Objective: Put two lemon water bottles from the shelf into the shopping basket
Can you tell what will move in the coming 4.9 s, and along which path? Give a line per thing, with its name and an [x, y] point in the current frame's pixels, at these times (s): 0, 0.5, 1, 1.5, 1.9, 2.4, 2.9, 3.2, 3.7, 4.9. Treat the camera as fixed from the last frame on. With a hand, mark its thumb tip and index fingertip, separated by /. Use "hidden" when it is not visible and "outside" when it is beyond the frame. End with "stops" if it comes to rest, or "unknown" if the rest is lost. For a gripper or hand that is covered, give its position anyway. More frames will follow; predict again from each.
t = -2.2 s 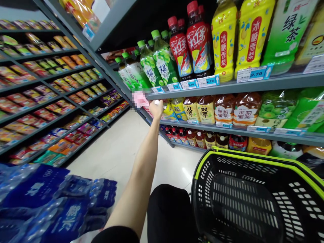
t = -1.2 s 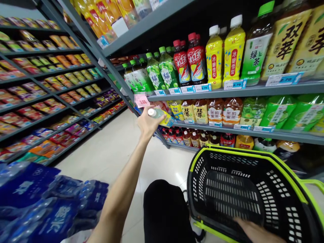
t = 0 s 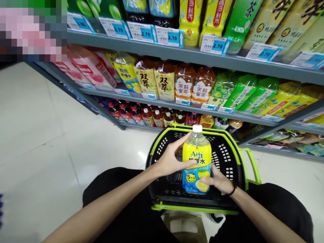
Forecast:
yellow and blue lemon water bottle: [196, 162] [196, 163] [196, 162] [194, 164] [196, 165] [197, 164] [199, 164] [206, 168] [202, 165] [188, 166]
left hand: [197, 163]/[193, 131] [195, 173]/[186, 136] [196, 168]/[190, 140] [194, 168]/[189, 141] [197, 168]/[191, 143] [199, 168]/[193, 141] [190, 152]/[192, 139] [186, 155]/[193, 138] [187, 154]/[192, 139] [179, 143]/[194, 155]
right hand: [202, 180]/[193, 161] [195, 177]/[189, 160] unknown

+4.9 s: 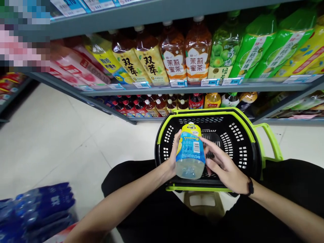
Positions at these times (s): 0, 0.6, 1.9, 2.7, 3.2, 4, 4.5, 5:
yellow and blue lemon water bottle: [191, 151] [193, 139] [212, 147] [217, 167] [203, 148] [191, 138] [188, 136] [189, 134]
left hand: [180, 129]/[197, 139] [180, 126]/[193, 131] [212, 173]/[200, 128] [226, 181]/[216, 140] [203, 155]/[202, 129] [192, 145]/[194, 134] [189, 139]/[189, 131] [189, 132]/[192, 129]
right hand: [205, 159]/[200, 138] [230, 134]/[206, 136] [216, 139]/[205, 141] unknown

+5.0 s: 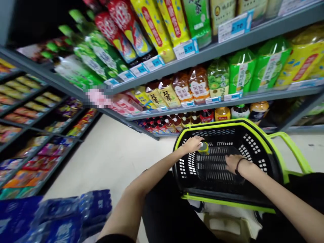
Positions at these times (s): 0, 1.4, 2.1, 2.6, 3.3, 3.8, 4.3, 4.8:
yellow and blue lemon water bottle: [144, 99] [144, 99] hidden hidden [147, 118] [205, 145] [210, 146] [213, 149]
right hand: [229, 166]/[227, 162] [228, 178]/[222, 173] unknown

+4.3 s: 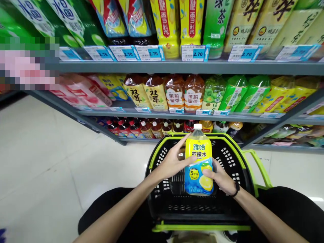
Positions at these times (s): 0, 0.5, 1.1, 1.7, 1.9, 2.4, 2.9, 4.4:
yellow and blue lemon water bottle: [198, 163] [202, 167] [206, 172] [212, 179] [209, 177] [203, 169] [202, 172] [198, 160]
left hand: [197, 158]/[192, 133] [201, 174]/[194, 142] [208, 177]/[198, 147] [215, 197]/[208, 157] [211, 187]/[206, 155] [204, 168]/[196, 146] [203, 179]/[200, 150] [194, 162]/[193, 154]
right hand: [202, 171]/[198, 158] [204, 174]/[198, 160] [221, 152]/[199, 154] [224, 152]/[198, 160] [219, 153]/[197, 159] [216, 152]/[201, 151] unknown

